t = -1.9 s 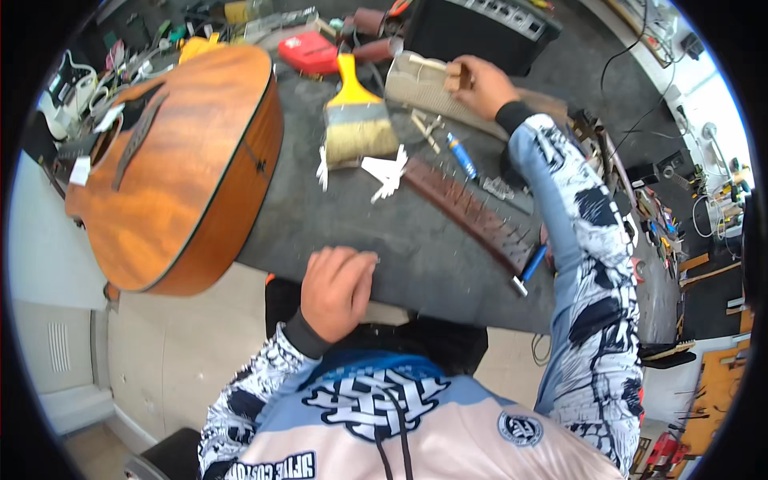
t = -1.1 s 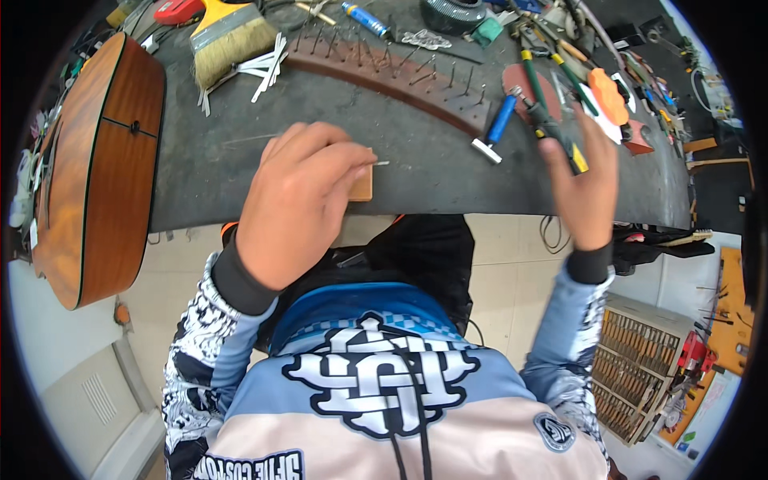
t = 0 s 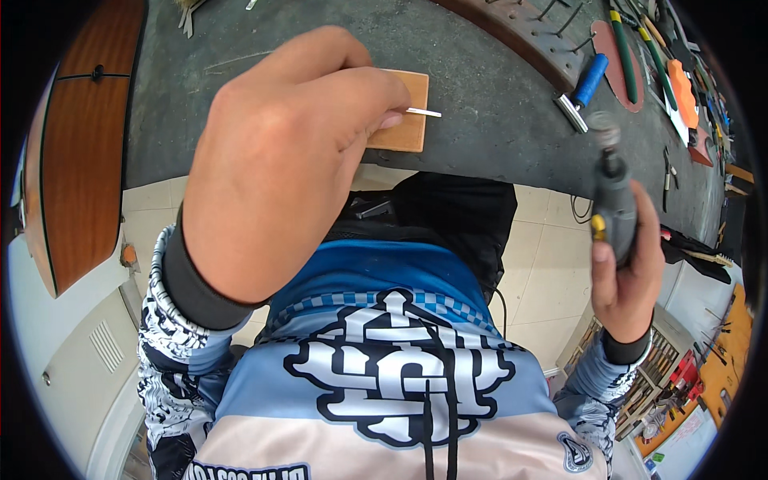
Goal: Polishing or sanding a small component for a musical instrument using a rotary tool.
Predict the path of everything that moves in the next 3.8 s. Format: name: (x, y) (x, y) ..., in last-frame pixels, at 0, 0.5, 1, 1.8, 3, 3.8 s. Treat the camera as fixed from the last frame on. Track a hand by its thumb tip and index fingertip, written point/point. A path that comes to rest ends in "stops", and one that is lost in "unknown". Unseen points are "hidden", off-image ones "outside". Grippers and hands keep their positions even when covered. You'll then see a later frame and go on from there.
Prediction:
gray and yellow rotary tool: (613, 206) (567, 192) (555, 148) (592, 104) (707, 161) (708, 162)
thin metal fret wire: (419, 112) (420, 117) (415, 102) (415, 62) (396, 60) (374, 50)
left hand: (363, 107)/(390, 95) (348, 103)/(380, 101) (375, 40)/(399, 37) (288, 151)/(320, 140) (292, 54)/(322, 45) (272, 56)/(297, 46)
right hand: (595, 237)/(623, 177) (555, 228)/(575, 155) (563, 188)/(555, 104) (567, 111)/(592, 51) unknown

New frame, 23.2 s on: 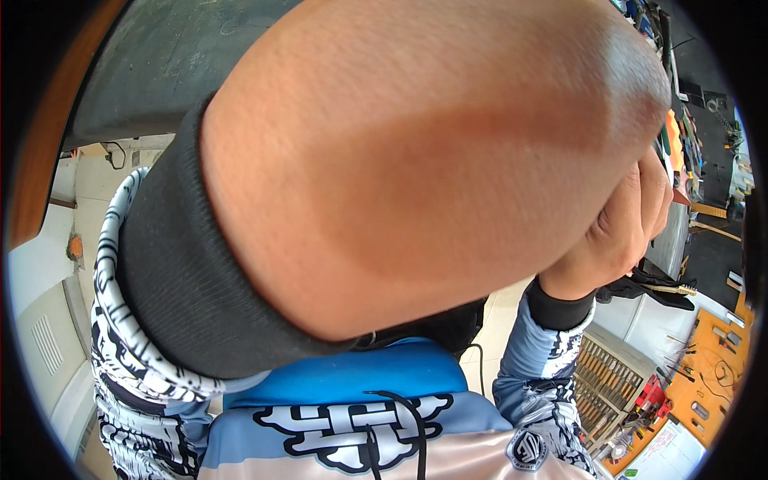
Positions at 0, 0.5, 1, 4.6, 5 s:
gray and yellow rotary tool: hidden (619, 179) (602, 156) (609, 170) (579, 180)
thin metal fret wire: hidden hidden (570, 112) hidden (503, 142)

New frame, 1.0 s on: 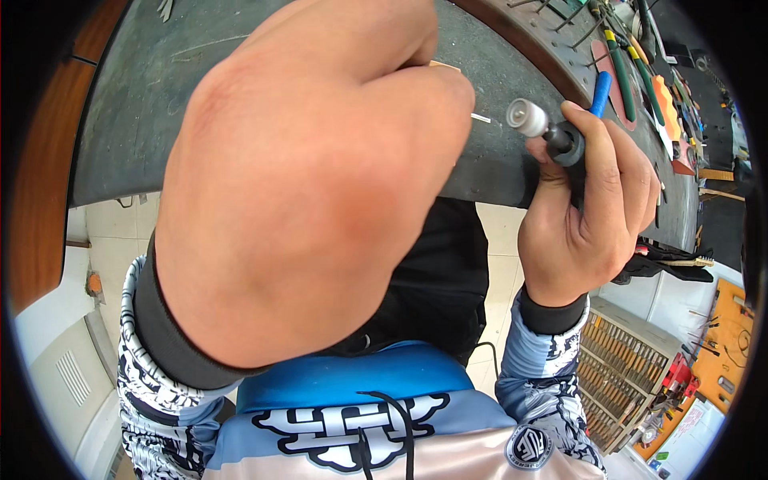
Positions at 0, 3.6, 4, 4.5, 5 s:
gray and yellow rotary tool: (564, 145) (577, 157) (551, 172) (548, 199) (549, 208)
thin metal fret wire: (479, 118) hidden (443, 155) (487, 201) (504, 216)
right hand: (547, 139)/(576, 107) (548, 151)/(575, 125) (525, 143)/(550, 145) (534, 165)/(554, 175) (535, 181)/(550, 188)

